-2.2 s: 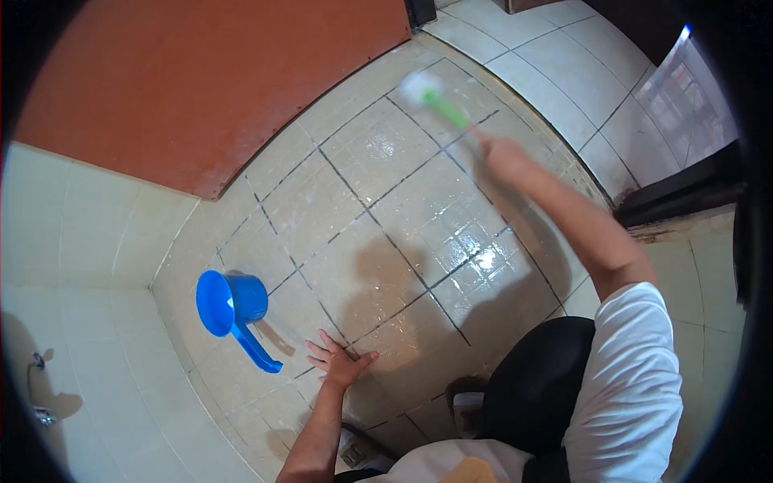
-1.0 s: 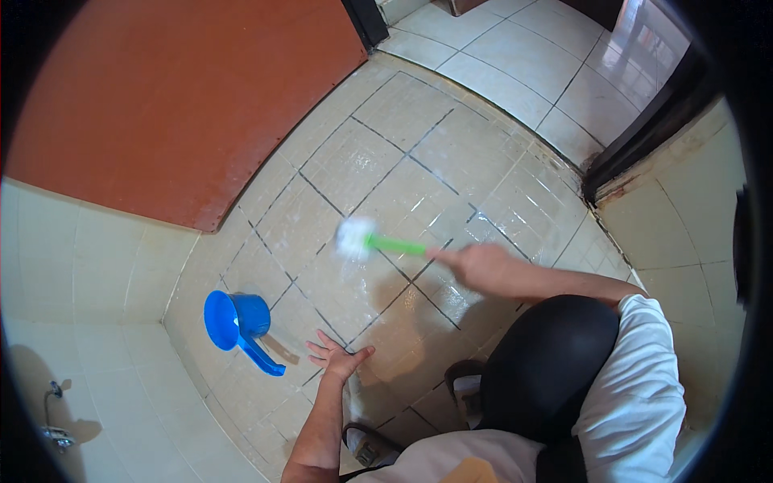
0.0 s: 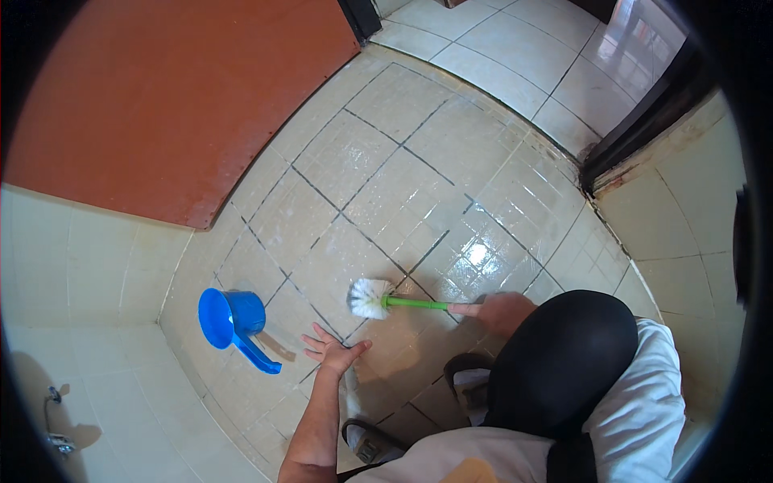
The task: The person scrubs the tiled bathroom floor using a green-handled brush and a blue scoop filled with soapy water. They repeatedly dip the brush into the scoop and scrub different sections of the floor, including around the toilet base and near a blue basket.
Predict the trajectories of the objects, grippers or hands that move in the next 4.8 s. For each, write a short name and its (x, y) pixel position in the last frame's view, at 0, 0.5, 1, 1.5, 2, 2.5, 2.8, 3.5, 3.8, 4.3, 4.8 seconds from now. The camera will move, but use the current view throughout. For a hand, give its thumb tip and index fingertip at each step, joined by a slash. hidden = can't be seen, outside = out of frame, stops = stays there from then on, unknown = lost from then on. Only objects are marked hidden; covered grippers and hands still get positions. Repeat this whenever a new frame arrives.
green-handled scrub brush: (423, 304) (382, 263) (370, 260) (346, 237) (322, 143) (442, 81) (406, 197) (532, 152) (429, 294) (474, 302) (465, 342)
right hand: (491, 277)/(477, 259) (448, 265)/(414, 254) (433, 269)/(400, 262) (408, 247)/(376, 240) (362, 164)/(343, 154) (461, 120)/(449, 99) (471, 214)/(444, 196) (548, 194)/(542, 171) (503, 283)/(498, 263) (547, 297)/(540, 273) (545, 319)/(536, 295)

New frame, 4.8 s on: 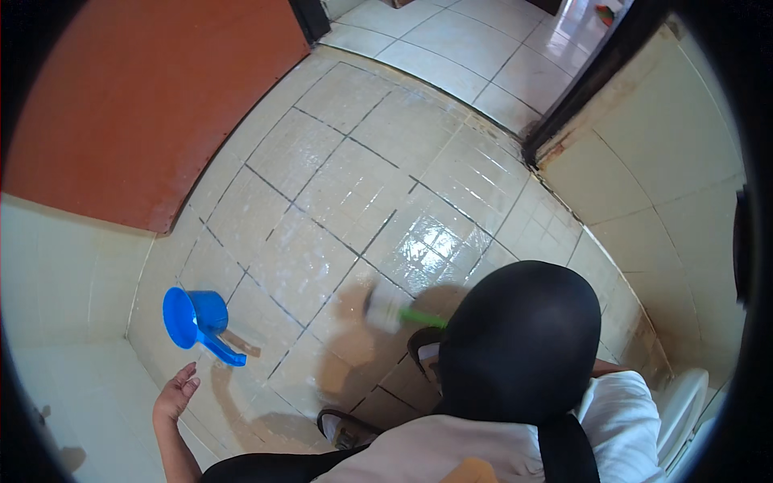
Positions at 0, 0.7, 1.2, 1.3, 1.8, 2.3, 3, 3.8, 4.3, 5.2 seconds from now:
green-handled scrub brush: (425, 319) (345, 285) (307, 281) (272, 211) (264, 237) (300, 214) (356, 158) (361, 239) (355, 276) (367, 107)
right hand: (502, 287)/(491, 266) (410, 271)/(381, 259) (354, 247)/(328, 262) (322, 200)/(299, 206) (315, 224)/(288, 226) (357, 210)/(327, 204) (411, 169)/(384, 156) (419, 234)/(389, 231) (408, 256)/(378, 256) (407, 134)/(383, 115)

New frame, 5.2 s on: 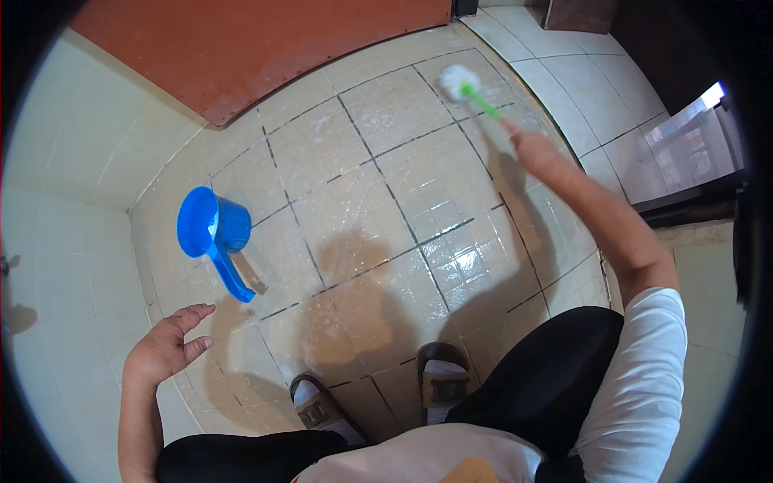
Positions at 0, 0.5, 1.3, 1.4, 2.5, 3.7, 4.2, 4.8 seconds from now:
green-handled scrub brush: (487, 106) (478, 106) (321, 224) (320, 210) (432, 214) (527, 244) (416, 290) (391, 229)
left hand: (211, 347)/(210, 309) (208, 349)/(208, 313) (201, 373)/(198, 340) (200, 375)/(198, 341) (203, 352)/(202, 316) (195, 335)/(197, 299) (191, 330)/(190, 294) (169, 344)/(167, 315)
right hand: (512, 153)/(498, 122) (503, 152)/(487, 123) (384, 202)/(368, 197) (381, 200)/(363, 193) (490, 245)/(470, 218) (538, 294)/(545, 275) (472, 301)/(467, 287) (460, 255)/(435, 229)

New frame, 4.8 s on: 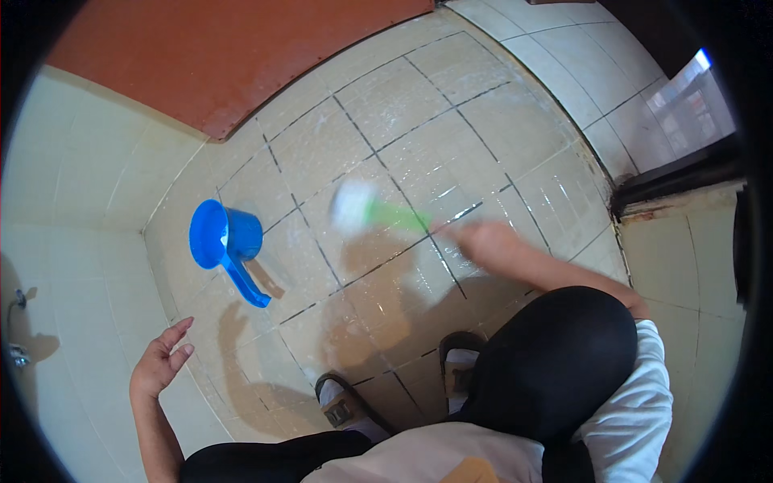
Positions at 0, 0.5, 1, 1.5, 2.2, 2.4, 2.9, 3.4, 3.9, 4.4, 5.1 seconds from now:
green-handled scrub brush: (406, 219) (350, 269) (356, 177) (511, 108) (420, 224) (414, 236) (375, 301) (399, 56) (355, 121) (343, 136) (342, 178)
blue plastic water scoop: (227, 242) (227, 242) (227, 242) (227, 242) (227, 242) (222, 239) (191, 275) (184, 291) stops
left hand: (191, 351)/(188, 323) (165, 400)/(161, 382) (235, 372)/(242, 352) (226, 325)/(234, 299) (240, 282)/(245, 275) (230, 270)/(245, 270) (196, 294)/(204, 299) (298, 304)/(264, 296) (320, 318)/(277, 288) stops
right hand: (477, 240)/(450, 215) (415, 248)/(392, 244) (413, 195)/(392, 185) (521, 164)/(512, 137) (475, 266)/(464, 242) (473, 266)/(453, 243) (427, 293)/(415, 279) (445, 93)/(431, 68) (405, 127)/(380, 122) (398, 150)/(368, 140) (401, 188)/(369, 181)

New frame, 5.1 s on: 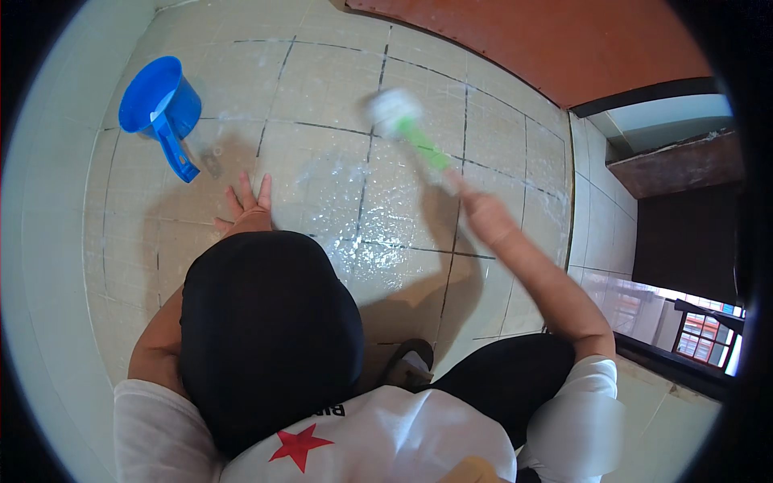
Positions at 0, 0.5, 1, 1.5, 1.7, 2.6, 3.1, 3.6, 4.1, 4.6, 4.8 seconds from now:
green-handled scrub brush: (431, 152) (408, 155) outside outside outside outside (435, 267) (489, 256) (528, 246) (532, 194) (462, 108)
red-brown and cream door: (565, 42) (565, 42) (565, 42) (565, 42) hidden hidden (661, 190) (657, 258) (666, 257) (667, 226) (664, 243)
left hand: (286, 248)/(267, 176) (294, 241)/(275, 168) (296, 224)/(288, 156) (291, 215)/(286, 152) (285, 212)/(286, 152) (295, 224)/(286, 157) (285, 225)/(277, 153) (279, 223)/(272, 152) (287, 223)/(276, 152) (287, 225)/(275, 153) unknown
right hand: (468, 205)/(452, 178) (462, 190)/(440, 162) outside outside outside outside (515, 292)/(507, 264) (477, 314)/(492, 292) (495, 270)/(513, 250) (509, 217)/(523, 200) (444, 144)/(446, 144)

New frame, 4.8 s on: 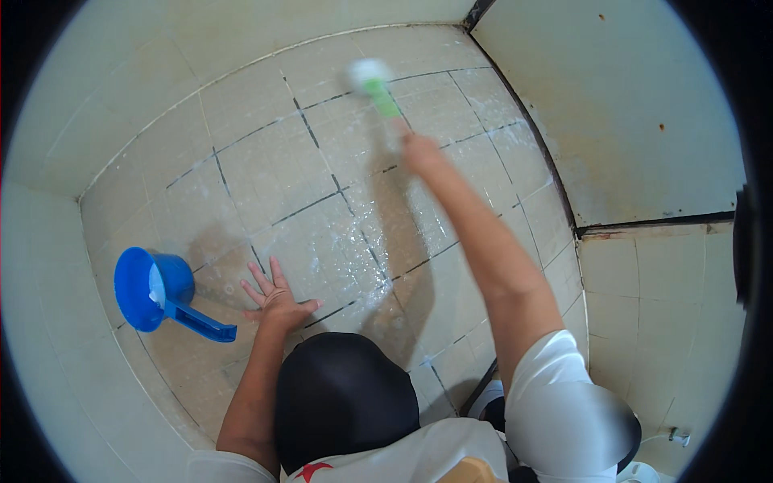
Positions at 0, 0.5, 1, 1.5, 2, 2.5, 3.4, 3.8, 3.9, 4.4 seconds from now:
green-handled scrub brush: (386, 107) (474, 116) (485, 153) (413, 211) (437, 217) (554, 230) (378, 229) (481, 185) (395, 230) (364, 264)
red-brown and cream door: (628, 111) (628, 111) (628, 111) (628, 111) (628, 111) (628, 133) stops
right hand: (395, 150)/(395, 147) (463, 151)/(462, 128) (503, 199)/(500, 176) (449, 256)/(440, 231) (455, 266)/(454, 238) (546, 243)/(553, 233) (425, 271)/(413, 251) (480, 234)/(475, 208) (435, 281)/(418, 252) (425, 309)/(402, 287)

